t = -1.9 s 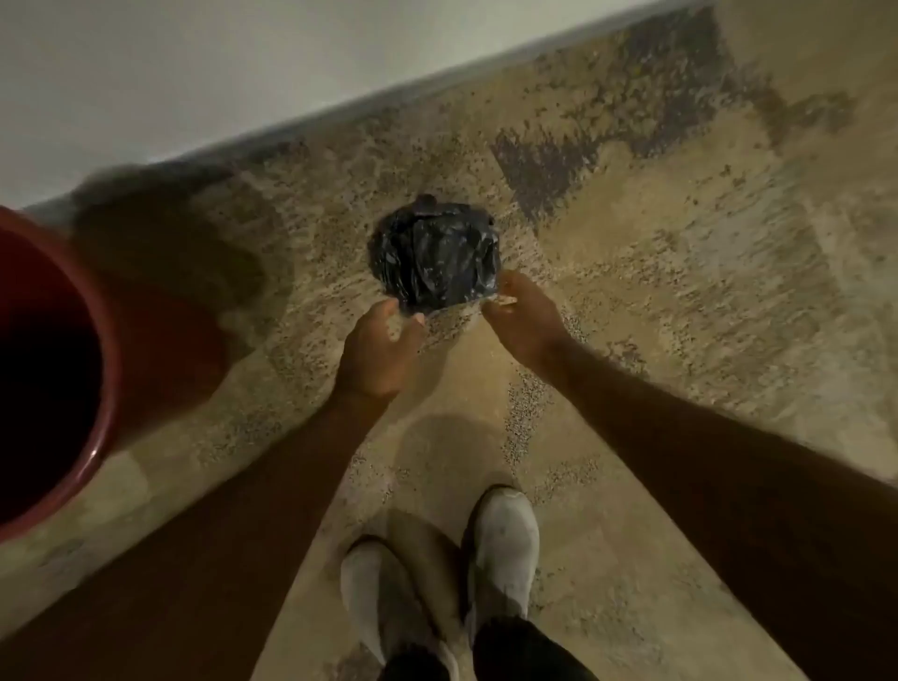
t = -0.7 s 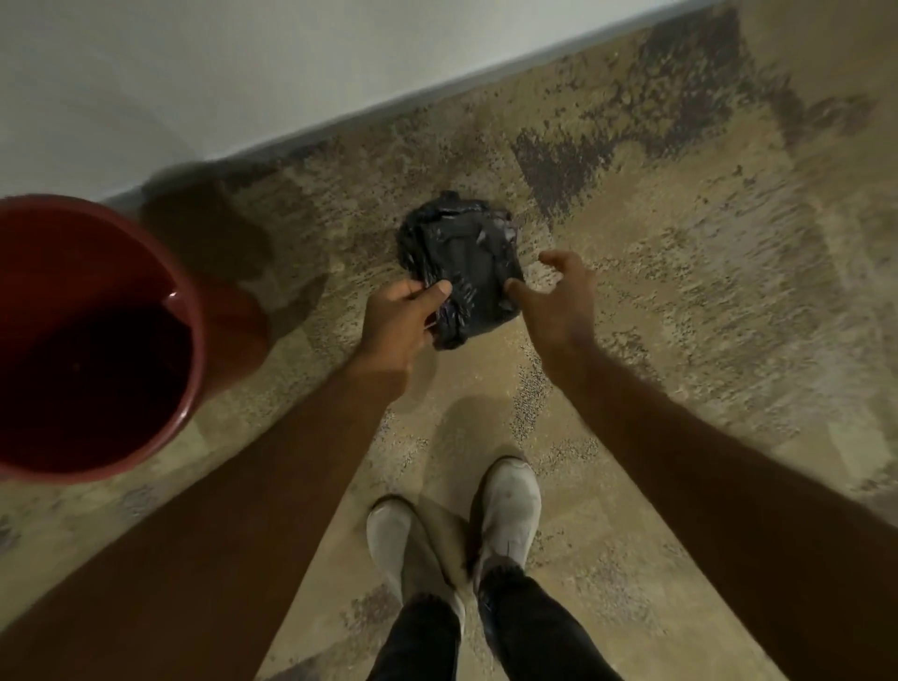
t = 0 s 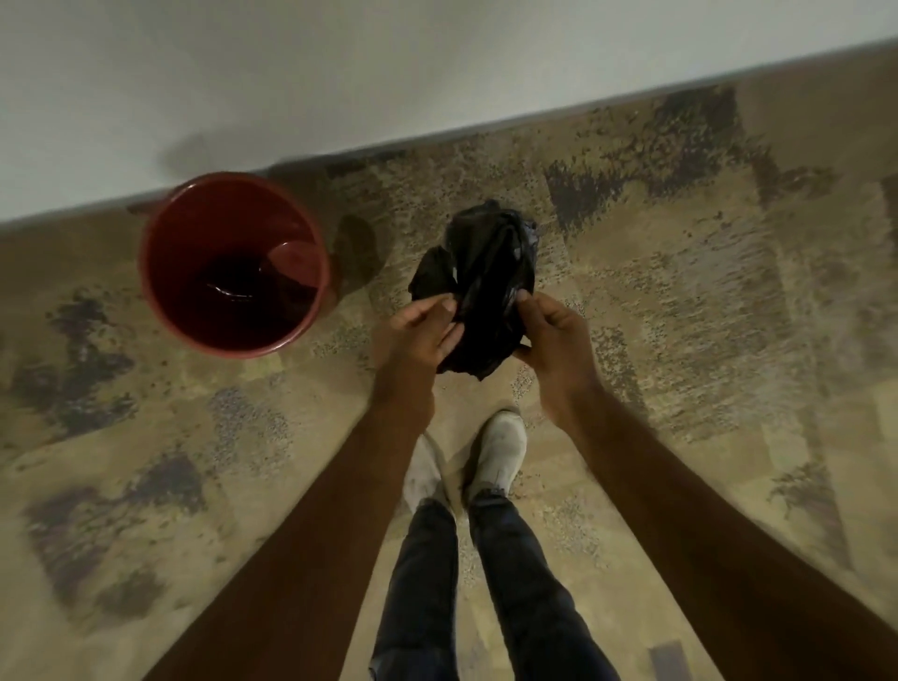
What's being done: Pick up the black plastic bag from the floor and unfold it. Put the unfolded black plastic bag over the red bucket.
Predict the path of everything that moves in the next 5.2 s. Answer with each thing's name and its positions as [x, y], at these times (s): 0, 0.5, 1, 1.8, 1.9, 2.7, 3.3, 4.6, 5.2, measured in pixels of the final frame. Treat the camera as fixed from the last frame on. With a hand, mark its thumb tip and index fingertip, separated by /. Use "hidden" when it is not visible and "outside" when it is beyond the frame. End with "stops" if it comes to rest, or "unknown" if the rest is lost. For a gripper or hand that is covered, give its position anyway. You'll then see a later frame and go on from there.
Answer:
black plastic bag: [480, 292] [381, 308] [271, 337] [65, 438] [77, 426] [98, 367] [88, 395] [158, 366] [58, 305]
left hand: [448, 306]/[453, 300] [310, 338]/[290, 313] [245, 374]/[237, 382] [66, 397]/[109, 386] [40, 385]/[81, 371] outside outside outside outside
right hand: [524, 299]/[500, 311] [524, 300]/[511, 311] [351, 327]/[323, 330] [44, 475]/[81, 454] [113, 460]/[127, 453] [258, 457]/[290, 409] [192, 391]/[234, 387] [346, 355]/[355, 349] [315, 226]/[298, 242]

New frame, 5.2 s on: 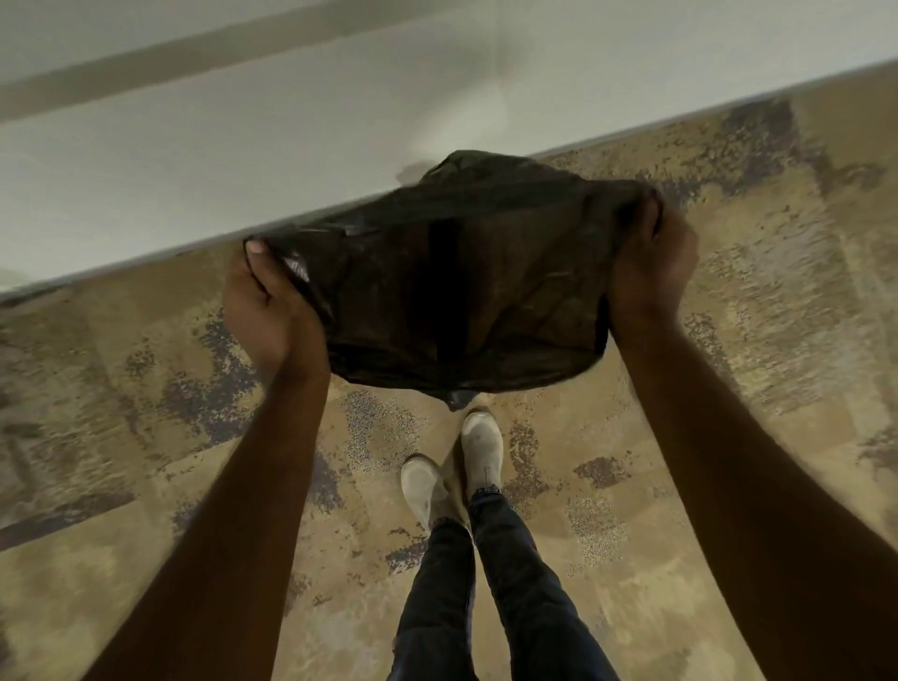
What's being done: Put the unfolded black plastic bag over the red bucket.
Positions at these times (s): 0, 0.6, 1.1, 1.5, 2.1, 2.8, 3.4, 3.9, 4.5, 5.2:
black plastic bag: [456, 278] [462, 313] [462, 320] [457, 290] [427, 266] [414, 282] [407, 280] [417, 284] [420, 284] [411, 284]
left hand: [252, 252]/[289, 262] [326, 362]/[338, 361] [326, 361]/[336, 335] [328, 291]/[329, 312] [283, 258]/[316, 258] [322, 271]/[351, 289] [338, 265]/[358, 292] [366, 322]/[348, 331] [370, 342]/[374, 330] [363, 321]/[365, 317]
right hand: [653, 208]/[618, 224] [605, 310]/[592, 313] [594, 271]/[581, 295] [590, 206]/[579, 239] [567, 171]/[564, 220] [490, 238]/[499, 273] [463, 231]/[478, 242] [485, 288]/[512, 275] [508, 306]/[497, 302] [488, 278]/[489, 278]

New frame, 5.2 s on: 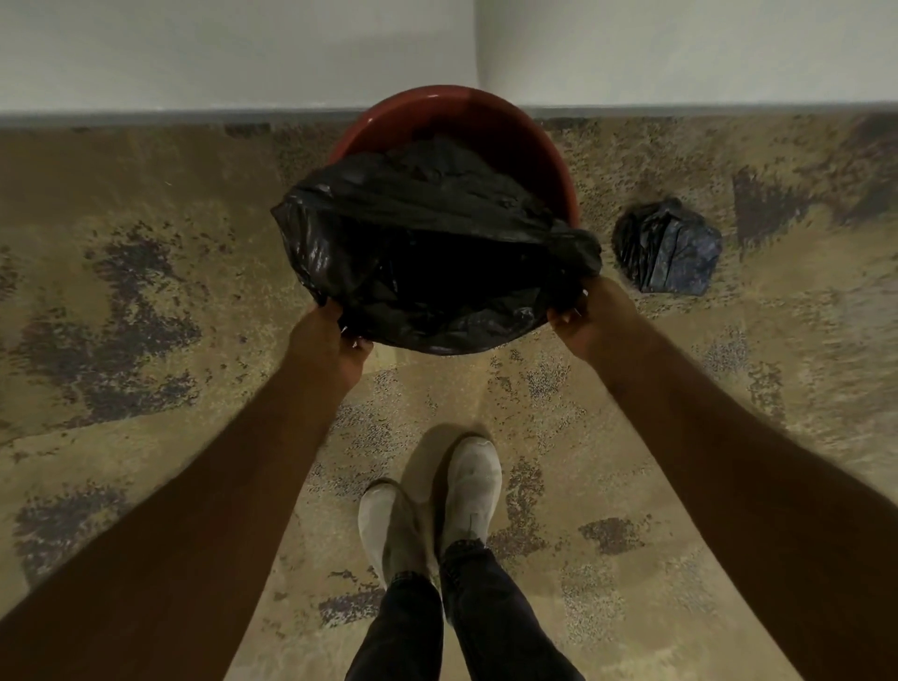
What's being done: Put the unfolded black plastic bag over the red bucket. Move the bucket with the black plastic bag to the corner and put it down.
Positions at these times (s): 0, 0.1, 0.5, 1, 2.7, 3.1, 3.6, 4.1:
black plastic bag: [439, 250] [440, 248] [440, 240] [449, 239] [459, 229] [456, 232] [461, 229] [446, 234]
red bucket: [450, 213] [450, 213] [450, 213] [450, 213] [450, 213] [454, 234] [460, 236] [439, 242]
left hand: [352, 294]/[355, 288] [354, 294]/[354, 281] [326, 259]/[326, 239] [334, 160]/[340, 153] [332, 125]/[339, 155] [325, 191]/[331, 192] [327, 230]/[329, 238] [357, 314]/[353, 290]
right hand: [562, 267]/[561, 267] [563, 256]/[564, 254] [576, 226]/[577, 210] [563, 173]/[568, 159] [570, 179]/[563, 184] [560, 240]/[563, 229] [588, 248]/[566, 253] [524, 319]/[531, 302]

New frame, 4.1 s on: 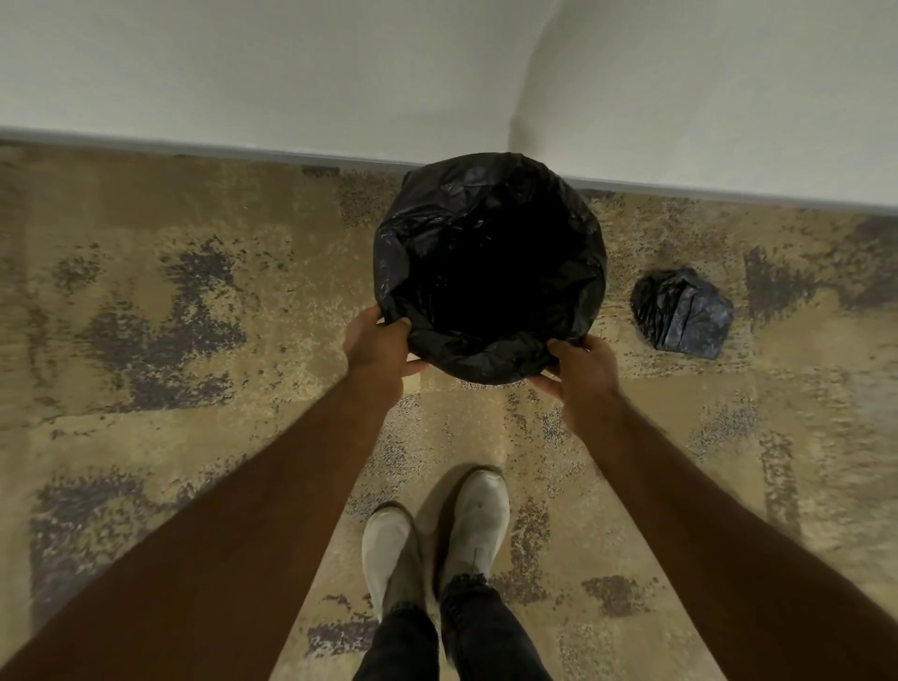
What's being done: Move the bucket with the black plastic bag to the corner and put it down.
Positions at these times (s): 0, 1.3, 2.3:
black plastic bag: [490, 268] outside outside
red bucket: [490, 268] outside outside
left hand: [405, 328]/[403, 307] outside outside
right hand: [551, 350]/[558, 336] outside outside

